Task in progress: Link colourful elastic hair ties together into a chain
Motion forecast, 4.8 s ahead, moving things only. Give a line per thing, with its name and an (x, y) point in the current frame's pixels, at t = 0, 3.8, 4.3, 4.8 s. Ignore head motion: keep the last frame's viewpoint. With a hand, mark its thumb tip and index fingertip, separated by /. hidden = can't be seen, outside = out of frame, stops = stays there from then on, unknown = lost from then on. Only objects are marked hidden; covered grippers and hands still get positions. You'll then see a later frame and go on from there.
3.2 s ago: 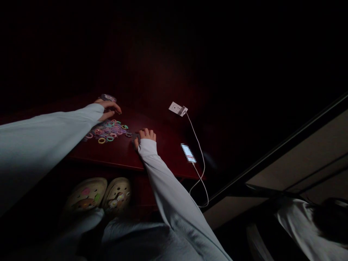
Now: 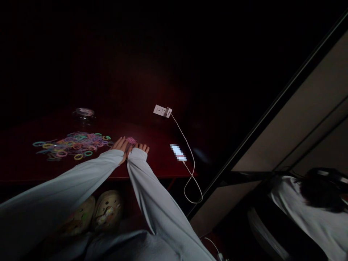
left hand: (125, 151)/(127, 140) (94, 143)/(97, 134) (89, 134)/(94, 133) (90, 133)/(91, 131)
right hand: (131, 147)/(136, 144) (151, 145)/(148, 145) stops

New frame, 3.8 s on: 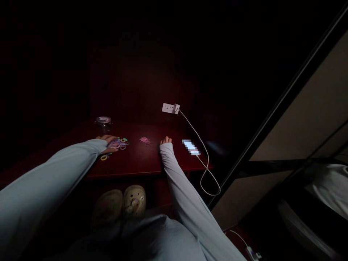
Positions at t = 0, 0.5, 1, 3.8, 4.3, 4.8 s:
left hand: (114, 146)/(115, 138) (109, 139)/(113, 137) (109, 138)/(110, 136) (107, 144)/(106, 142) (112, 143)/(110, 141) (114, 145)/(111, 143)

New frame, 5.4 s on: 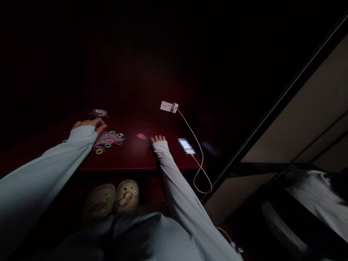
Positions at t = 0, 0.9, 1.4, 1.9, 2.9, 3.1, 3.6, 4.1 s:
left hand: (109, 126)/(105, 127) (139, 138)/(137, 138) (137, 138)/(135, 139) (138, 139)/(134, 144) (137, 140)/(132, 145) (138, 139)/(133, 145) (139, 142)/(133, 145) (138, 142)/(132, 147)

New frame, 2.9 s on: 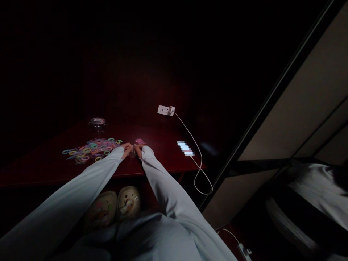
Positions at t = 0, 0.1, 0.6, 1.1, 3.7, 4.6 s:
linked thin elastic hair ties: (134, 149) (133, 147) (134, 149) (140, 145) (143, 148) (143, 148)
left hand: (135, 145)/(131, 151) (136, 144)/(132, 151) (137, 148)/(132, 151) (136, 148)/(131, 152) (91, 138)/(89, 137) unknown
right hand: (133, 145)/(133, 152) (131, 145)/(131, 153) (134, 143)/(132, 152) (146, 136)/(143, 146) (144, 142)/(142, 141) (143, 142)/(141, 144)

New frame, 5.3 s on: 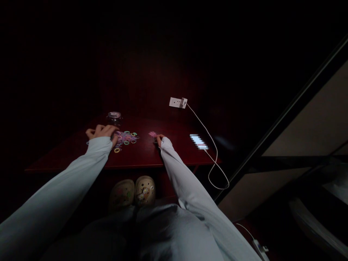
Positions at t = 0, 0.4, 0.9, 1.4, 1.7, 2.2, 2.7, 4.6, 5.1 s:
left hand: (114, 132)/(116, 130) (119, 140)/(115, 138) (116, 135)/(115, 136) (112, 133)/(112, 133) (117, 140)/(115, 139) (115, 136)/(115, 139) (115, 135)/(116, 138) (119, 135)/(114, 138) unknown

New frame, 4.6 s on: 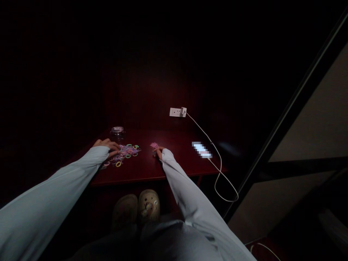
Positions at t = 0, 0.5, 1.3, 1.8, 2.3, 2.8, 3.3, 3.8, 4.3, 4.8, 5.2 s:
right hand: (156, 149)/(153, 152) (155, 149)/(152, 153) (156, 147)/(153, 151) (150, 147)/(149, 155) (150, 147)/(149, 157) (156, 144)/(156, 154) (149, 146)/(150, 158) (152, 150)/(151, 157) (148, 151)/(149, 157) (151, 146)/(150, 156) (151, 147)/(151, 157)

